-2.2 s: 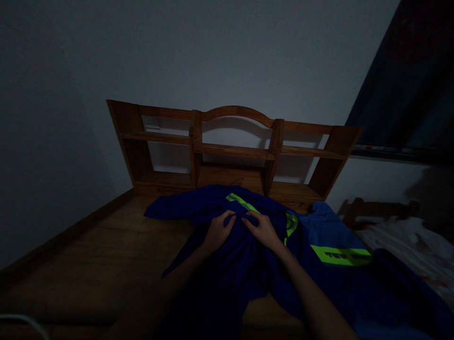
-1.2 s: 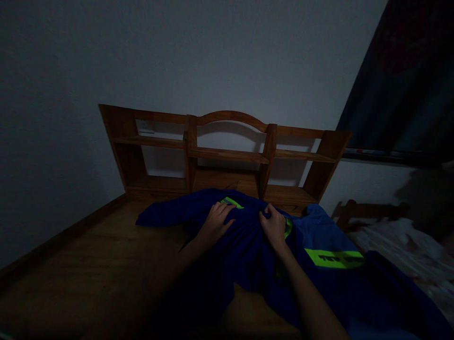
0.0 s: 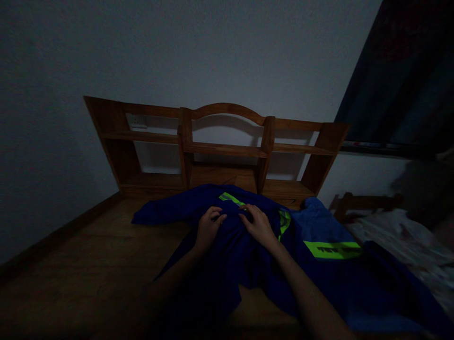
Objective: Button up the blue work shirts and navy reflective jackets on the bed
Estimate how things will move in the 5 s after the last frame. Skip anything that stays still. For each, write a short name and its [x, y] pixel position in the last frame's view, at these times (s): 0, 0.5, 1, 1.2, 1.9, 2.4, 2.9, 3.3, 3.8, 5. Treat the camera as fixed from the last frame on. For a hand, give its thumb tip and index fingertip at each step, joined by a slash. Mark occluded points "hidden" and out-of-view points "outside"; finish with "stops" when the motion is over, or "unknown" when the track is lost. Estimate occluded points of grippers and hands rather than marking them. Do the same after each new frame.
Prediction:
left hand: [226, 215]/[223, 212] [229, 220]/[227, 216] [228, 216]/[228, 218] [229, 218]/[230, 219] [232, 222]/[233, 221] [233, 224]/[232, 221] [233, 222]/[232, 219] [233, 222]/[233, 220] [232, 222]/[231, 218] [230, 219]/[232, 217]
right hand: [243, 215]/[240, 209] [244, 214]/[242, 205] [240, 217]/[239, 208] [237, 221]/[236, 211] [238, 221]/[236, 215] [240, 222]/[239, 216] [239, 218]/[238, 214] [238, 219]/[238, 215] stops

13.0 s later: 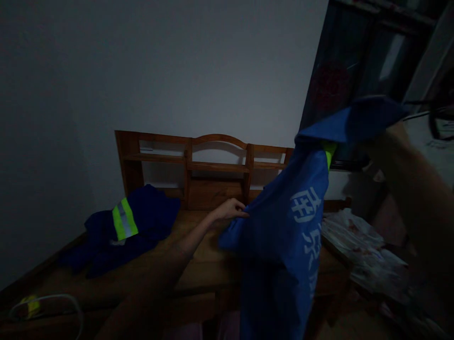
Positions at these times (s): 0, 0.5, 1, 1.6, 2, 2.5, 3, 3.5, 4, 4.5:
blue work shirt: [291, 222] [267, 157] [215, 251] [219, 242] [218, 247] [217, 247] [219, 248] [221, 248] [224, 247] [226, 249]
left hand: [251, 216]/[248, 210] [189, 116]/[191, 111] [142, 228]/[139, 223] [249, 226]/[247, 222] [250, 225]/[247, 224] [249, 225]/[248, 224] [248, 223]/[248, 222] [246, 218]/[246, 216] [244, 223]/[242, 222] [242, 219]/[243, 220]

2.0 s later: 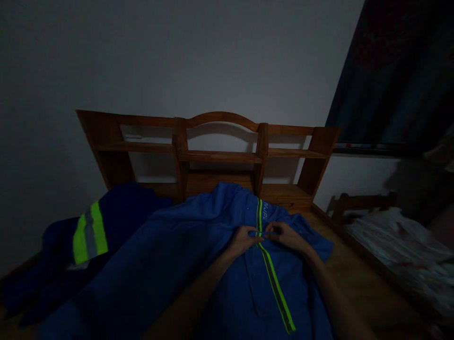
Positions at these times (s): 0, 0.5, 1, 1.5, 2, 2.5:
blue work shirt: [221, 261] [220, 262] [222, 263] [224, 263] [228, 264] [230, 267]
left hand: [263, 239]/[260, 234] [263, 239]/[261, 236] [261, 235]/[261, 233] [257, 230]/[257, 226] [255, 236]/[253, 233] [253, 232]/[253, 232]
right hand: [267, 236]/[267, 235] [267, 239]/[266, 235] [266, 237]/[265, 233] [276, 225]/[274, 221] [267, 230]/[263, 218] [259, 232]/[258, 230]

